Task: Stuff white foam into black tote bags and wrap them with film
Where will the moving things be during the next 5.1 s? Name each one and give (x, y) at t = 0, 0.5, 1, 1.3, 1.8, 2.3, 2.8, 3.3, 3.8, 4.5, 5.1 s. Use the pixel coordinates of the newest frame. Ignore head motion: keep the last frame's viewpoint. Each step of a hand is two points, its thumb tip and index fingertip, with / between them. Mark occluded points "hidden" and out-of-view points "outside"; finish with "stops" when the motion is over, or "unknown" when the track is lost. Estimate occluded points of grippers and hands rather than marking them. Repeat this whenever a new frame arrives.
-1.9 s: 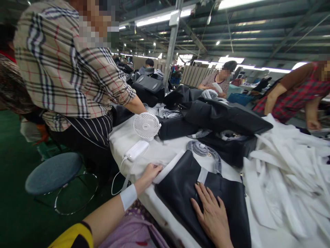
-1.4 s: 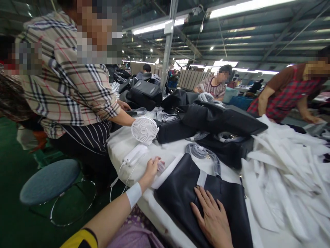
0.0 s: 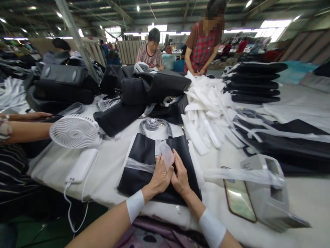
translucent white wrapping strip: (165, 157) (186, 170) (196, 171) (198, 173) (203, 174) (204, 175) (172, 170) (158, 168) stops
left hand: (172, 167)/(173, 154) (176, 174)/(183, 160) (194, 191)/(197, 171) (194, 191)/(198, 172) (204, 197)/(203, 174) (205, 197)/(206, 177) (204, 196)/(205, 178) (202, 194)/(203, 183) (177, 169)/(179, 170) (151, 164)/(156, 164) (160, 164)/(156, 169)
right hand: (171, 168)/(171, 152) (189, 166)/(194, 177) (198, 168)/(199, 178) (201, 168)/(199, 172) (218, 174)/(215, 182) (234, 167)/(228, 177) (208, 163)/(213, 170) (176, 153)/(182, 167) (189, 153)/(185, 160) (167, 162)/(172, 177) (162, 172)/(165, 174)

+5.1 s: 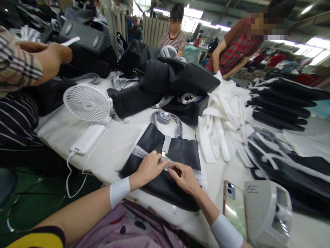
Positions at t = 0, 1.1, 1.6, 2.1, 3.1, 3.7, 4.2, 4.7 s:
black tote bag: (162, 169) (162, 165) (156, 169) (155, 168) (163, 166) stops
translucent white wrapping strip: (164, 162) (160, 162) (159, 165) (159, 165) (165, 164) (154, 158) (150, 156) (152, 157)
left hand: (167, 161)/(161, 164) (169, 193)/(167, 167) (167, 192)/(166, 172) (167, 190)/(166, 172) (169, 190)/(167, 168) (171, 191)/(166, 170) (170, 190)/(165, 173) (170, 189)/(167, 166)
right hand: (169, 169)/(170, 172) (168, 165)/(164, 160) unknown

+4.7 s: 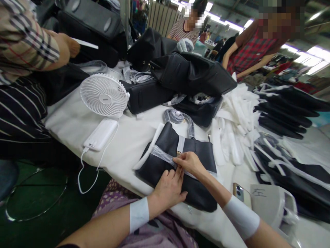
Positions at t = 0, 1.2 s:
translucent white wrapping strip: (168, 158) (181, 165)
left hand: (187, 191)/(183, 169) (181, 180)/(182, 161)
right hand: (174, 158)/(178, 163) (186, 167)/(190, 168)

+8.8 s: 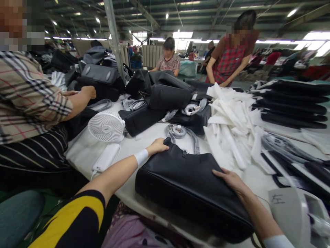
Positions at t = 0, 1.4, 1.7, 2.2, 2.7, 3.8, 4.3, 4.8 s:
black tote bag: (188, 189) (179, 179) (178, 190) (178, 185) (180, 185) (180, 179) (181, 170) (181, 172)
translucent white wrapping strip: hidden hidden hidden hidden hidden (240, 144) (221, 150) (202, 156)
left hand: (167, 138)/(166, 137) (157, 158)/(152, 162) (153, 164)/(148, 168) (154, 164)/(151, 159) (190, 192)/(192, 177) (185, 188)/(195, 179) (188, 187)/(195, 177) (191, 190)/(196, 177)
right hand: (212, 168)/(210, 167) (210, 177)/(212, 188) (213, 189)/(214, 196) (190, 191)/(190, 180) (191, 191)/(190, 178) (243, 157)/(241, 160) unknown

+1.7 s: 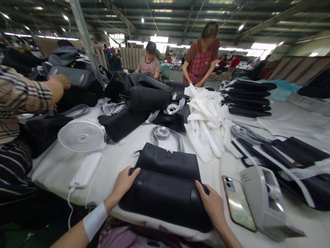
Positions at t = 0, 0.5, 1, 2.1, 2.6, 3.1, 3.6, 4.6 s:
black tote bag: (166, 186) (166, 182) (167, 181) (167, 176) (167, 167) (168, 169) (167, 184) (166, 177)
translucent white wrapping strip: hidden hidden hidden (214, 135) (200, 142) (185, 151) (168, 160) hidden
left hand: (140, 165)/(136, 171) (141, 166)/(137, 161) (176, 186)/(178, 171) (172, 183)/(181, 172) (176, 182)/(181, 171) (178, 183)/(181, 171) (179, 186)/(171, 168) (178, 184)/(168, 175)
right hand: (196, 179)/(198, 185) (176, 185)/(176, 174) (178, 185)/(176, 173) (217, 146)/(216, 148) unknown

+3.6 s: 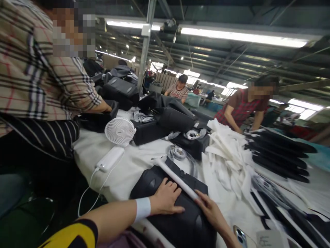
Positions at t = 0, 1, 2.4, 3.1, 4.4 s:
black tote bag: (173, 203) (172, 196) (173, 201) (172, 203) (175, 202)
translucent white wrapping strip: (178, 180) hidden (108, 162) (117, 167) (230, 246)
left hand: (185, 210)/(180, 190) (184, 208)/(174, 196) (166, 170)/(168, 161) (181, 196)/(170, 189) (175, 182)/(172, 186)
right hand: (196, 198)/(193, 190) (188, 202)/(189, 199) (176, 193)/(181, 199) (219, 224)/(214, 240) (180, 197)/(175, 195)

